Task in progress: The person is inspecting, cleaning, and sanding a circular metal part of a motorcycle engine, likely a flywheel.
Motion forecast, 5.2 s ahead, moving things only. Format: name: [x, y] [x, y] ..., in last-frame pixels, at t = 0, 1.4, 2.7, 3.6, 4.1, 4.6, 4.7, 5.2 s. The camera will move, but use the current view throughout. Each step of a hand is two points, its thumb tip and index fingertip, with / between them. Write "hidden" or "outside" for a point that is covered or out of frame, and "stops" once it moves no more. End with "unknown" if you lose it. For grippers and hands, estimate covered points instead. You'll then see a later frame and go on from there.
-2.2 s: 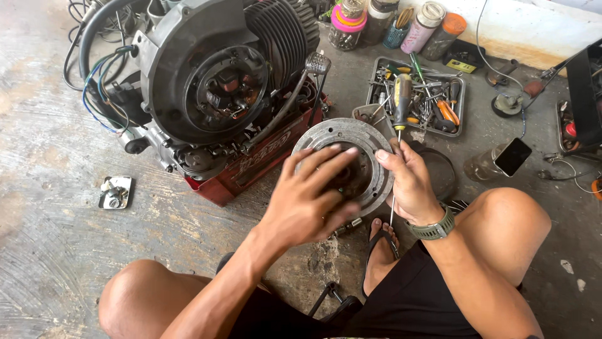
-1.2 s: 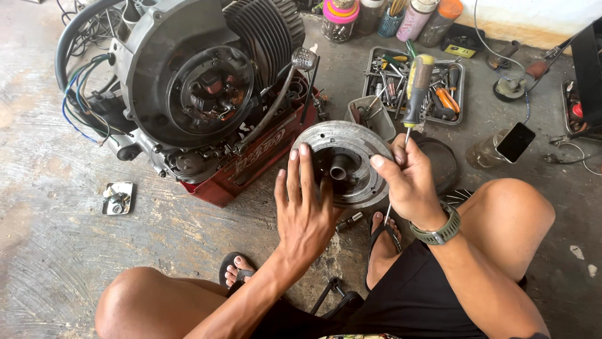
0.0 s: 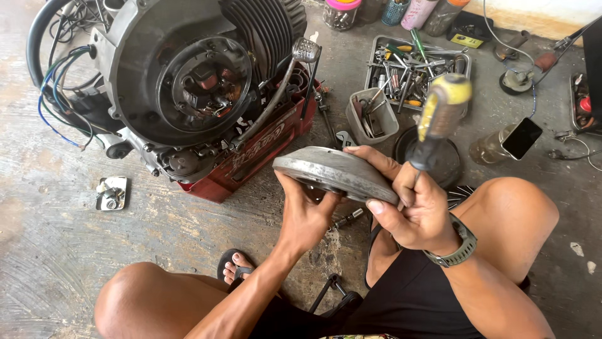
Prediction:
round metal flywheel: [336, 175] [284, 165] [291, 169] [297, 148] [306, 149] [304, 153] [301, 152] [301, 135]
yellow and grey screwdriver: [421, 158] [395, 124] hidden hidden hidden hidden hidden hidden
left hand: [335, 191]/[293, 156] [266, 181]/[255, 174] [272, 179]/[260, 168] [233, 144]/[291, 123] [243, 158]/[290, 142] [256, 162]/[307, 140] [255, 163]/[310, 148] [262, 157]/[276, 122]
right hand: [369, 201]/[405, 205] [375, 141]/[372, 133] [330, 155]/[331, 174] [333, 139]/[336, 99] [331, 125]/[337, 77] [318, 135]/[331, 91] [318, 143]/[320, 83] [293, 155]/[320, 146]

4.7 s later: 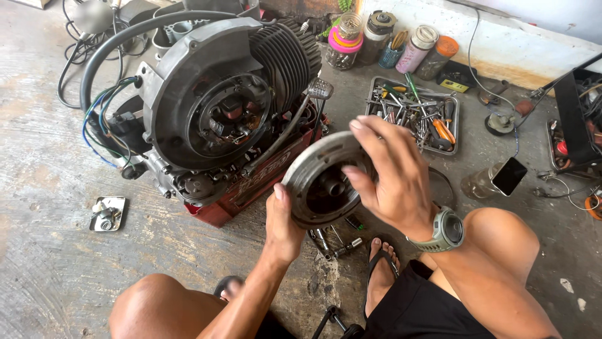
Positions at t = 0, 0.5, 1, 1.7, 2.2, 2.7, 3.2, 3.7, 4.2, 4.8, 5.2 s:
round metal flywheel: [327, 181] [323, 164] [321, 169] [319, 177] [325, 180] [331, 180] [329, 189] [333, 183] [330, 181] [321, 176] [322, 172]
left hand: [283, 189]/[331, 177] [290, 183]/[300, 151] [303, 189]/[301, 152] [301, 192]/[300, 157] [294, 186]/[309, 164] [269, 187]/[299, 164] [257, 187]/[300, 168] [259, 172]/[304, 159] [262, 175]/[318, 161] [288, 166]/[303, 160] [284, 162]/[305, 157]
right hand: [347, 174]/[350, 121] [312, 182]/[337, 175] [325, 165]/[315, 185] [327, 174]/[311, 192] [338, 181]/[334, 201] [362, 174]/[356, 138] [360, 190]/[357, 150] [365, 171]/[361, 145] [364, 159]/[351, 143] [383, 128]/[381, 128] [356, 148]/[356, 148]

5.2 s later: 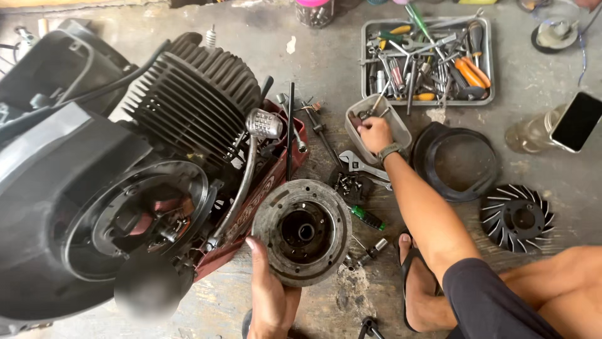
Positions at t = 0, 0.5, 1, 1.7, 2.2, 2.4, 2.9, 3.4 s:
round metal flywheel: [302, 232] [296, 246] [292, 253] [292, 275] [302, 292] [312, 294] [317, 296] [317, 267]
reddish-brown sandpaper piece: [357, 122] [397, 105] [397, 105] [398, 176] [380, 260] [402, 266] [402, 265] [362, 304]
left hand: [246, 241]/[276, 213] [237, 260]/[270, 223] [234, 270]/[271, 228] [205, 292]/[256, 242] [195, 314]/[251, 267] [201, 315]/[266, 261] [233, 304]/[292, 246] [252, 269]/[283, 233]
right hand: [359, 128]/[359, 127] [408, 99]/[414, 101] [408, 102]/[404, 98] [385, 183]/[390, 152] [387, 282]/[375, 269] [396, 290]/[381, 263] [410, 295]/[377, 257] [376, 331]/[352, 321]

